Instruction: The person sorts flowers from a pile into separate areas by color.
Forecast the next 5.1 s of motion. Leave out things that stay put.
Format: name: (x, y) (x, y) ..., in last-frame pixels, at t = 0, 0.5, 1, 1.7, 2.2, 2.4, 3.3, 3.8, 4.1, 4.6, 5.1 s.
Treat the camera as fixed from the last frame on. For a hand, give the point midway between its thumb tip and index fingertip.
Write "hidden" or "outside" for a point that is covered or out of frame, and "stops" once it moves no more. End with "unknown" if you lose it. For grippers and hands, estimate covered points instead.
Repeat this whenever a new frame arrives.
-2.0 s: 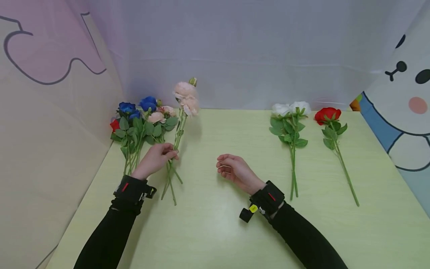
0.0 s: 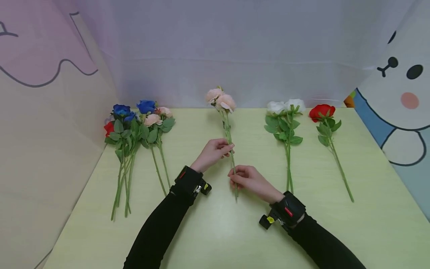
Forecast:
pink flower stem with two blooms: (229, 137) (241, 144) (246, 147) (244, 149) stops
left hand: (232, 146) (243, 154) (244, 153) (241, 154) (239, 153) (233, 150) (199, 147) (175, 150) (161, 154) (152, 161) (155, 166)
right hand: (228, 177) (239, 180) (249, 179) (249, 179) (247, 180) (246, 174) (225, 153) (213, 153) (204, 155) (196, 159) (196, 160)

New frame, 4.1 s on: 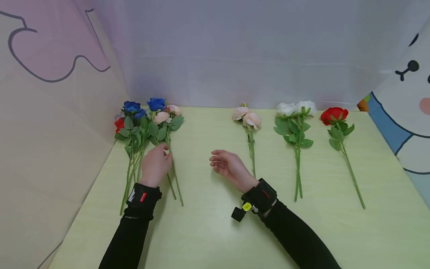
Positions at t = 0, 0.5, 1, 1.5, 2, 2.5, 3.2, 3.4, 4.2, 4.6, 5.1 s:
white rose: (159, 142) (159, 142) (158, 144) (157, 143) (154, 140) (163, 138) (176, 134) (183, 131) (216, 122) (219, 123) (222, 125)
left hand: (169, 152) (161, 159) (163, 164) (162, 158) (160, 151) (167, 149) (182, 147) (189, 146) (222, 141) (224, 141) (228, 144)
right hand: (213, 155) (205, 159) (205, 159) (206, 160) (208, 160) (210, 160) (218, 157) (222, 157) (231, 161) (228, 160) (223, 163)

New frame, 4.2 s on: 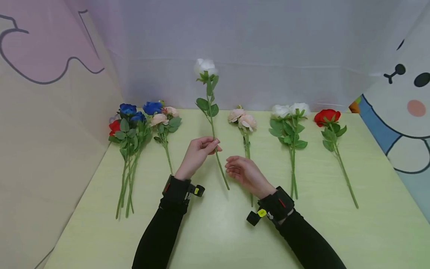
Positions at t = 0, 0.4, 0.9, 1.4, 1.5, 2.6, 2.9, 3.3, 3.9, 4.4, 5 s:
white rose: (212, 123) (215, 124) (218, 126) (221, 132) (221, 132) (232, 131) (248, 130) (277, 133) (298, 140) (297, 142) (294, 143)
left hand: (218, 142) (221, 142) (224, 145) (226, 147) (226, 147) (222, 145) (212, 145) (204, 146) (198, 147) stops
right hand: (227, 162) (224, 161) (219, 164) (220, 167) (221, 167) (232, 165) (249, 163) (274, 164) (297, 165) stops

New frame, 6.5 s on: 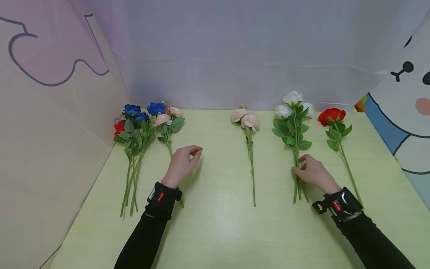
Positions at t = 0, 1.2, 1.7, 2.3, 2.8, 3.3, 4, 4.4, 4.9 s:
left hand: (201, 151) (191, 150) (181, 151) (163, 153) (142, 156) (126, 160) (131, 171) (134, 170) (135, 172)
right hand: (294, 166) (277, 153) (251, 151) (225, 148) (211, 148) (199, 153) (195, 157) stops

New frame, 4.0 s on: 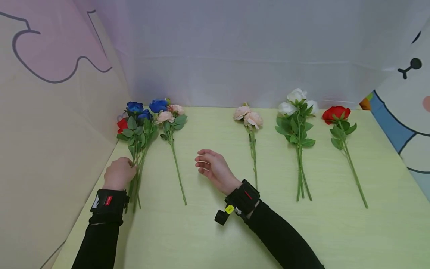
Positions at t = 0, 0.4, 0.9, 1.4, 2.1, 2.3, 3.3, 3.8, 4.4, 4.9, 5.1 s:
blue rose: (147, 143) (147, 144) (147, 144) (146, 145) (144, 141) (146, 138) (170, 126) (195, 139) (202, 149) stops
left hand: (134, 168) (137, 168) (138, 170) (139, 169) (138, 162) (139, 160) (169, 148) (194, 155) (200, 164) stops
right hand: (197, 155) (197, 156) (197, 156) (198, 157) (201, 155) (205, 153) (244, 149) (254, 157) (256, 164) stops

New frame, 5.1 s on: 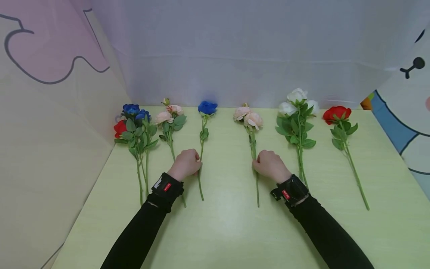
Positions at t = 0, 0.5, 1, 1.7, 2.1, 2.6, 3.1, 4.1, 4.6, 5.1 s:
left hand: (199, 162) (199, 163) (200, 163) (201, 163) (200, 161) (183, 152) (172, 147) (171, 152) (174, 159) (172, 162)
right hand: (258, 164) (260, 168) (260, 168) (260, 166) (262, 162) (249, 154) (233, 145) (221, 150) (218, 152) (218, 153)

